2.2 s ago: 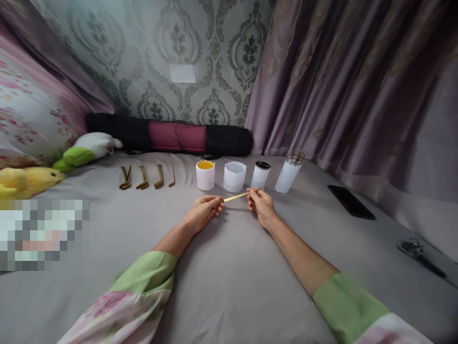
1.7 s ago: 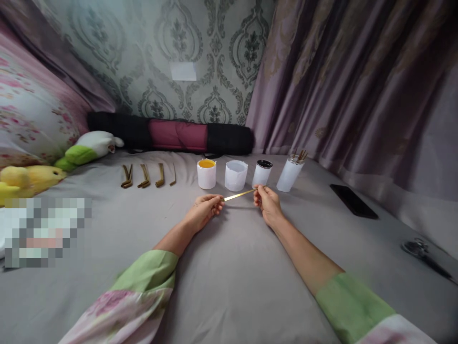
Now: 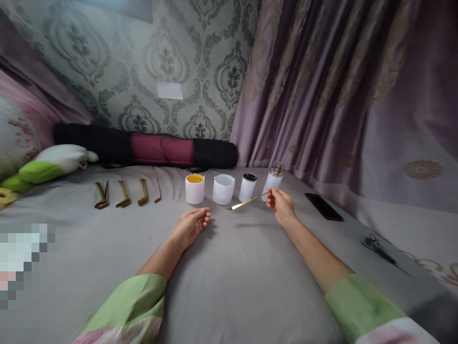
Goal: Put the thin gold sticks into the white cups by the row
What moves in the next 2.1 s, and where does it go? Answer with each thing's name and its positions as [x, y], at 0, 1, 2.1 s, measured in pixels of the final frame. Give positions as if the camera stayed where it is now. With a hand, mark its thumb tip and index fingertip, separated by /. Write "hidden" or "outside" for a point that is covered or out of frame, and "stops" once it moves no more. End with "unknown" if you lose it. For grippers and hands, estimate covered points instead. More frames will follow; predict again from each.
thin gold stick with bent tip: [250, 201] [303, 157] [288, 166]
right hand: [271, 187]/[269, 190] [336, 136]/[329, 139] [304, 144]/[299, 148]

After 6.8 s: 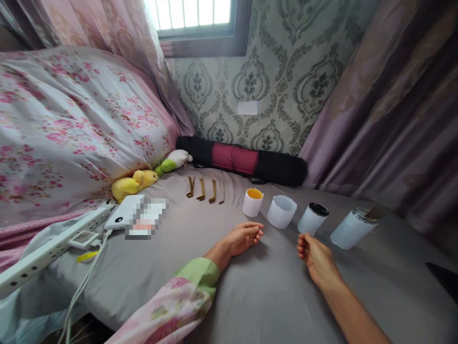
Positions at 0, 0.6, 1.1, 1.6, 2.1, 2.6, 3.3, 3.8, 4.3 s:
left hand: [260, 229]/[263, 227] [259, 231]/[261, 226] [240, 216]/[242, 214] [224, 202]/[226, 202] [225, 200]/[225, 200] [225, 201]/[225, 201] [223, 202]/[224, 203] [222, 203]/[225, 202] [230, 200]/[230, 198]
right hand: [304, 234]/[301, 237] [287, 234]/[281, 240] stops

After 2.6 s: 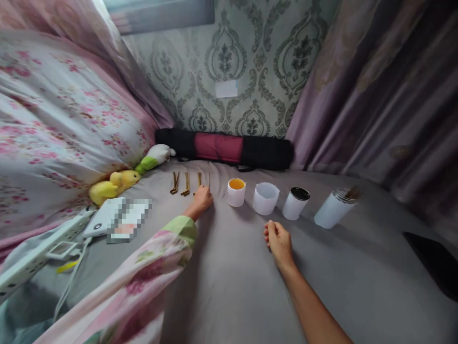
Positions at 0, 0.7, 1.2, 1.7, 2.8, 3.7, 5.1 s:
thin gold stick with bent tip: [210, 183] [210, 183] [210, 183] [212, 183] [221, 197] [221, 199] [258, 193]
left hand: [209, 194]/[210, 193] [207, 195]/[209, 195] [206, 196]/[210, 195] [214, 192]/[213, 190] [230, 209]/[231, 205] [235, 211]/[238, 211] [240, 220]/[247, 214]

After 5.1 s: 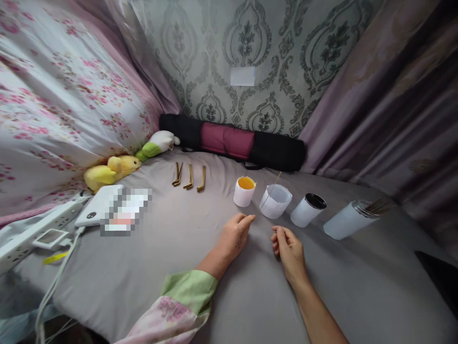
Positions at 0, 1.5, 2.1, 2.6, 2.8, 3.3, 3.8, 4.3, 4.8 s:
thin gold stick with bent tip: [268, 195] [286, 228] [281, 228] [288, 228] [289, 228] [292, 228] [289, 229] stops
left hand: [249, 224]/[256, 217] [255, 234]/[262, 229] [254, 232]/[259, 227] [254, 230]/[261, 225] [254, 229]/[259, 224] [259, 234]/[262, 229] stops
right hand: [279, 228]/[273, 229] [280, 228]/[277, 224] [283, 227]/[278, 224] [284, 227]/[278, 226] [285, 227]/[280, 226] [287, 227]/[282, 227] [286, 228]/[280, 228] [286, 228]/[281, 227] [305, 226]/[298, 226]

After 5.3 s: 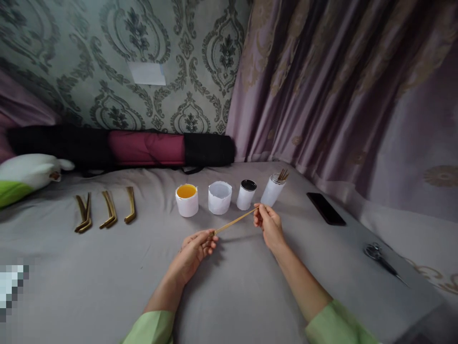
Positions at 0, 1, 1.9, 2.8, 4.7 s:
thin gold stick with bent tip: [235, 221] [300, 185] [293, 158] [278, 174] hidden
right hand: [261, 204]/[256, 207] [340, 164]/[332, 169] [311, 135]/[305, 138] [285, 157]/[282, 158] unknown

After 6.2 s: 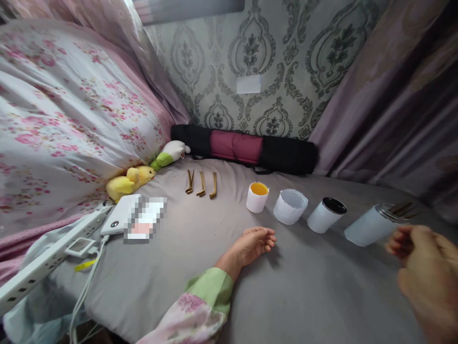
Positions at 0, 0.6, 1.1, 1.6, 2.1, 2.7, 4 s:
left hand: [271, 231]/[274, 233] [270, 231]/[274, 233] [270, 230]/[272, 230] [253, 212]/[252, 212] [226, 197]/[227, 197] [217, 192]/[216, 190] [215, 192]/[217, 192]
right hand: [400, 228]/[389, 231] [312, 226]/[306, 230] [301, 231]/[295, 237] unknown

